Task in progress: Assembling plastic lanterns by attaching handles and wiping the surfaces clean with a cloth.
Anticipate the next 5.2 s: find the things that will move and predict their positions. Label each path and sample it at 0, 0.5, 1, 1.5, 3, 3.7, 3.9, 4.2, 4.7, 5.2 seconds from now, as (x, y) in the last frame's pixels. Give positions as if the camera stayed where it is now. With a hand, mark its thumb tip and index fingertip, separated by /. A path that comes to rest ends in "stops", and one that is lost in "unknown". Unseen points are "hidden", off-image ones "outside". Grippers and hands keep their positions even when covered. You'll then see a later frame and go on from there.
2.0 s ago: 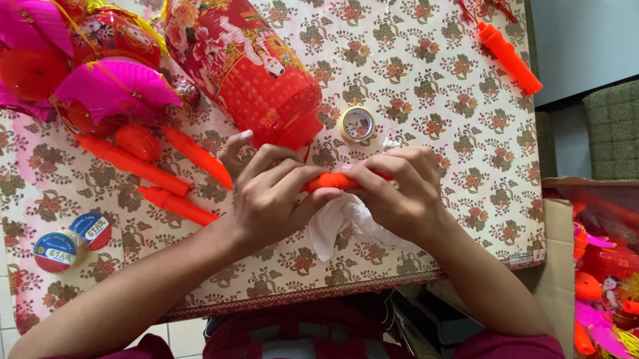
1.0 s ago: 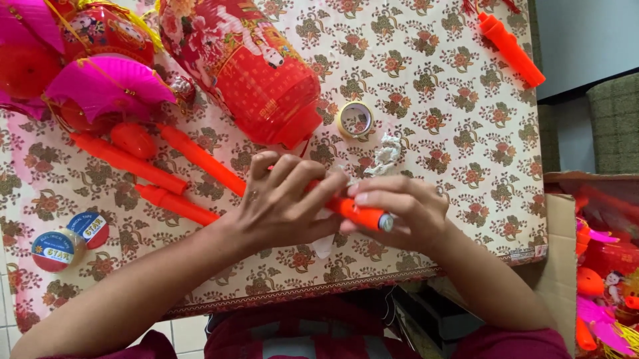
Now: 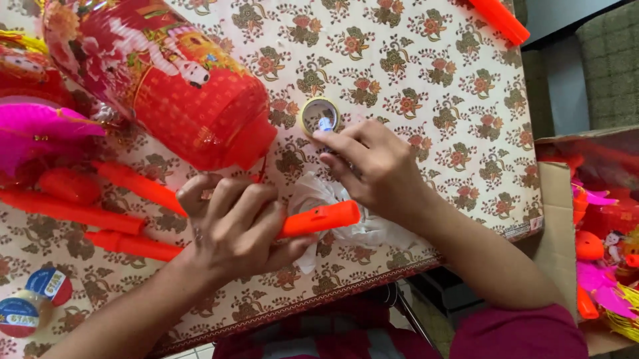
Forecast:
orange handle tube: (312, 220) (305, 199) (307, 174) (298, 209) (335, 191) (342, 195) (335, 192) (348, 183) (341, 192) (340, 195)
left hand: (314, 236)/(280, 213) (314, 212)/(269, 208) (291, 241)/(264, 173) (307, 235)/(270, 180) (316, 204)/(301, 179) (288, 214)/(280, 190) (285, 219)/(280, 182) (292, 214)/(287, 180) (292, 220)/(289, 185) (291, 214)/(294, 189)
right hand: (324, 156)/(321, 133) (373, 151)/(340, 149) (350, 137)/(328, 148) (346, 176)/(324, 179) (347, 206)/(314, 184) (336, 200)/(311, 179) (329, 202)/(314, 174) (324, 202)/(332, 180) (325, 209)/(320, 173) (318, 210)/(325, 182)

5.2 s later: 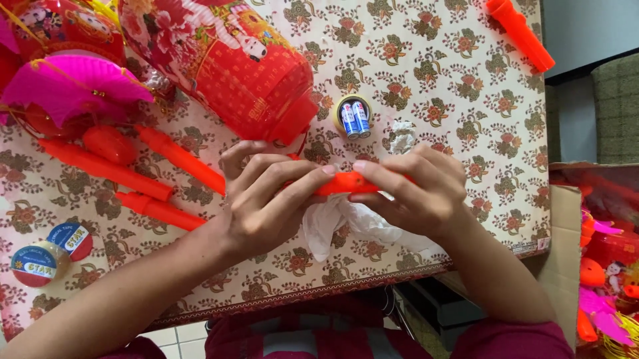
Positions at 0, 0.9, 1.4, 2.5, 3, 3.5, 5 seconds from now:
orange handle tube: (371, 182) (365, 186) (367, 182) (376, 188) (382, 192) stops
orange handle tip with cord: (323, 184) (319, 187) (319, 185) (322, 191) (330, 195) (330, 192) (334, 196)
right hand: (348, 196)/(359, 168) (363, 188)/(356, 172) (356, 188)/(360, 166) (351, 197)/(356, 166) (353, 199)/(363, 173) (348, 206)/(364, 165) (352, 200)/(368, 172)

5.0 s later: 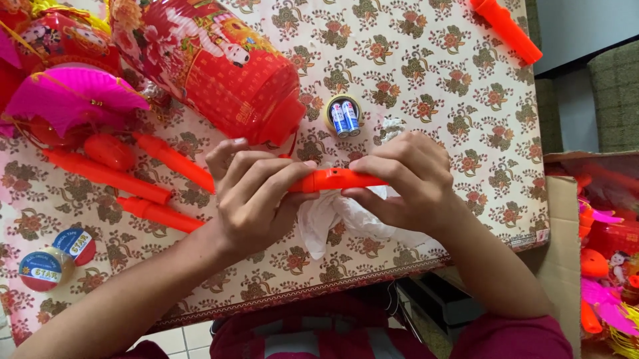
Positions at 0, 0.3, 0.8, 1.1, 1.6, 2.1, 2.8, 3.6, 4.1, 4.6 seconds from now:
red printed plastic lantern: (208, 64) (208, 64) (208, 64) (208, 64) (208, 64) (231, 77) (310, 122) (296, 159) (290, 161) (288, 166)
orange handle tube: (355, 178) (364, 185) (360, 186) (364, 179) (392, 165) (398, 151) (395, 112) stops
orange handle tip with cord: hidden hidden hidden hidden (359, 195) (395, 191) (413, 187) stops
white wiping cloth: (349, 217) (349, 217) (349, 217) (349, 217) (349, 217) (349, 217) (344, 198) (382, 173) (358, 181) (344, 170)
red round lantern cap: (285, 159) (285, 159) (285, 159) (285, 159) (285, 159) (285, 159) (411, 54) (379, 51) (369, 52) (366, 57)
left hand: (313, 191)/(310, 166) (327, 194)/(324, 176) (328, 187)/(320, 175) (332, 186)/(320, 172) (290, 146)/(310, 145) (211, 81)/(251, 51) (327, 126)/(264, 8) (266, 173)/(279, 84) (272, 185)/(273, 83) (272, 179)/(265, 69)
right hand: (341, 195)/(355, 167) (364, 177)/(362, 176) (359, 169)/(357, 178) (340, 190)/(357, 171) (386, 140)/(395, 167) (379, 135)/(392, 119) (358, 208)/(365, 198) (406, 162)/(407, 178) (360, 163)/(384, 148) (325, 156)/(421, 87)

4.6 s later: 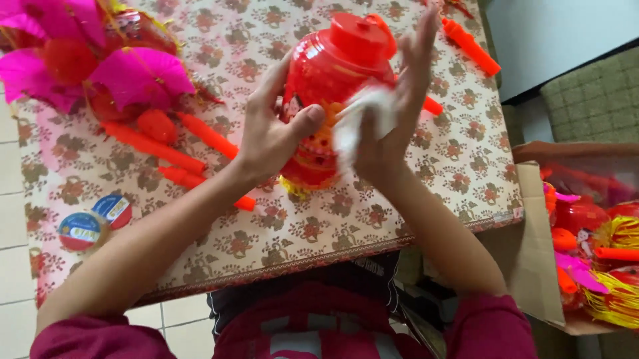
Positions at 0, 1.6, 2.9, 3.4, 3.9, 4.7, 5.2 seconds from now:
red printed plastic lantern: (329, 105) (316, 104) (316, 108) (319, 121) (336, 114) (330, 104) (333, 121)
white wiping cloth: (363, 120) (391, 129) (336, 129) (332, 130) (272, 201) (290, 173) (377, 92)
red round lantern cap: (381, 35) hidden (324, 33) (330, 41) (339, 50) (330, 36) (344, 45)
left hand: (320, 109)/(309, 47) (289, 94)/(307, 74) (276, 75)/(315, 92) (286, 81)/(312, 112) (288, 85)/(332, 108) (293, 82)/(324, 98) (300, 89)/(329, 110)
right hand: (355, 98)/(421, 40) (402, 112)/(395, 121) (361, 97)/(352, 84) (409, 67)/(356, 104) (290, 209)/(275, 199) (341, 161)/(304, 150) (381, 118)/(380, 71)

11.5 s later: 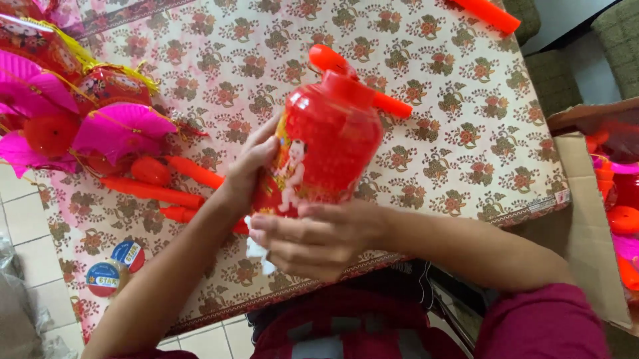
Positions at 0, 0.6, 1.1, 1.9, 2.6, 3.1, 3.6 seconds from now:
white wiping cloth: (260, 247) (290, 150) (272, 219) (265, 225) (331, 98) (270, 244) (324, 97)
red round lantern cap: (329, 60) (315, 53) (309, 58) (307, 51) (315, 52) (324, 57) (307, 53)
left hand: (274, 141)/(310, 118) (259, 115)/(305, 108) (271, 140)/(302, 134) (251, 118)/(295, 95) (258, 116)/(287, 87) (284, 126)/(315, 141) (265, 141)/(323, 118)
right hand: (269, 247)/(266, 247) (297, 180)/(291, 135) (276, 222)/(275, 212) (279, 247)/(269, 229) (362, 127)/(335, 89) (276, 240)/(276, 248) (345, 111)/(324, 82)

